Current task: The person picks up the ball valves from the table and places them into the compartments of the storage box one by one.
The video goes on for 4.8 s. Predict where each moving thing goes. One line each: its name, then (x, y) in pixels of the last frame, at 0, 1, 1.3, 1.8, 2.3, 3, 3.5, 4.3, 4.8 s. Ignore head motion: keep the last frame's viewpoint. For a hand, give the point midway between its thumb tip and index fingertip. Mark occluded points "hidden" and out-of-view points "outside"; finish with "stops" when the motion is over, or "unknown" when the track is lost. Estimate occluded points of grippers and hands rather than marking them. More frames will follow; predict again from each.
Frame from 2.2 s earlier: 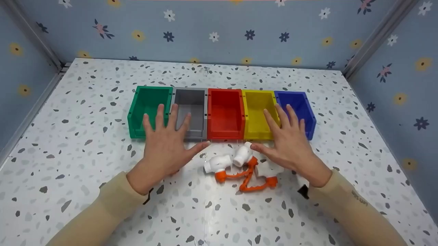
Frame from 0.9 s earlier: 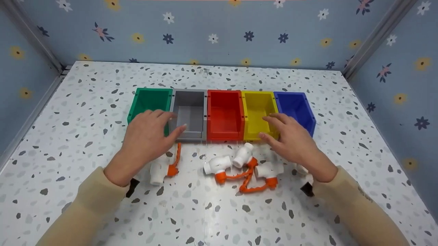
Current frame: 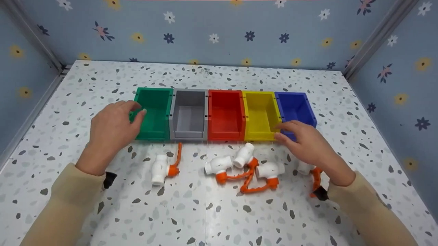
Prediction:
white ball valve with orange handle: (309, 170) (309, 170) (309, 170) (309, 170) (309, 166) (309, 165) (309, 154) (307, 130) (303, 116)
left hand: (136, 107) (124, 113) (127, 111) (129, 110) stops
right hand: (269, 129) (297, 135) (297, 143) (299, 153) (297, 159) (296, 158) (296, 148) (293, 126) (289, 112)

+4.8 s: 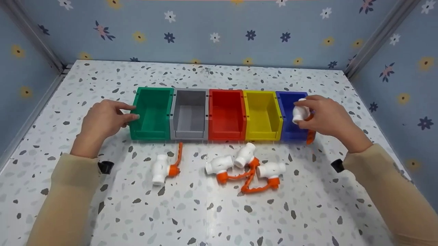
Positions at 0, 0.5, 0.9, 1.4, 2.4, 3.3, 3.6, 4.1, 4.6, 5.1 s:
white ball valve with orange handle: (305, 115) (300, 108) (295, 110) (294, 111) stops
right hand: (291, 112) (286, 102) (284, 107) (281, 109) (281, 113) (282, 111) (283, 109) (284, 116) (279, 131) (267, 149)

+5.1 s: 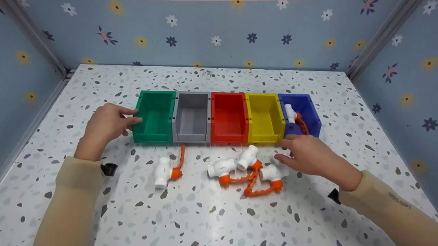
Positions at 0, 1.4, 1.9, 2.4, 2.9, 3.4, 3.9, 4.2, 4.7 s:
white ball valve with orange handle: (274, 178) (271, 177) (273, 174) (273, 164) (272, 134) (268, 113) (263, 110) (262, 115) (262, 120)
right hand: (269, 151) (262, 171) (262, 170) (260, 158) (257, 130) (255, 111) (249, 109) (249, 112) (250, 121)

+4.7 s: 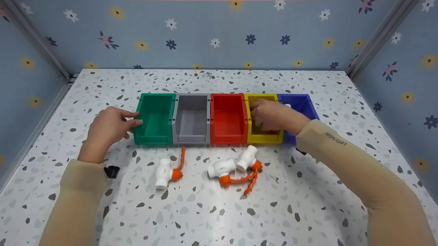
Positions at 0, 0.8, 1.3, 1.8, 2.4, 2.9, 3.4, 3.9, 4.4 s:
right hand: (250, 121) (248, 120) (248, 120) (248, 115) (255, 107) (255, 125) (247, 146) (238, 155) (239, 154)

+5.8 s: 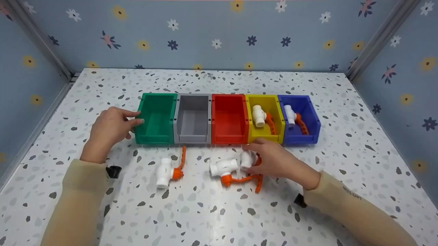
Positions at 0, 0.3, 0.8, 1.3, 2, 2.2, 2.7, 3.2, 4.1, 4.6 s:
white ball valve with orange handle: (251, 161) (250, 160) (248, 151) (242, 132) (231, 110) (230, 111) (228, 113) (226, 115) (228, 119) (229, 119)
right hand: (237, 157) (237, 157) (236, 148) (230, 129) (220, 107) (217, 108) (216, 109) (214, 110) (216, 115) (218, 114)

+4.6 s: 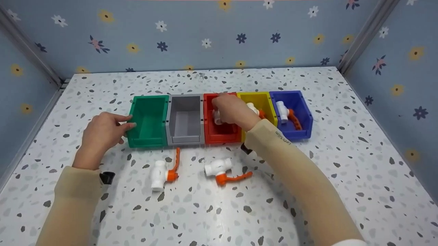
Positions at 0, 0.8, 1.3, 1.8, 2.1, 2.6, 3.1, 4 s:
left hand: (129, 118) (129, 118) (129, 119) (128, 119) (128, 118) (128, 117) (127, 118) (135, 125)
right hand: (211, 114) (206, 112) (210, 110) (243, 111) (276, 113) (303, 117) stops

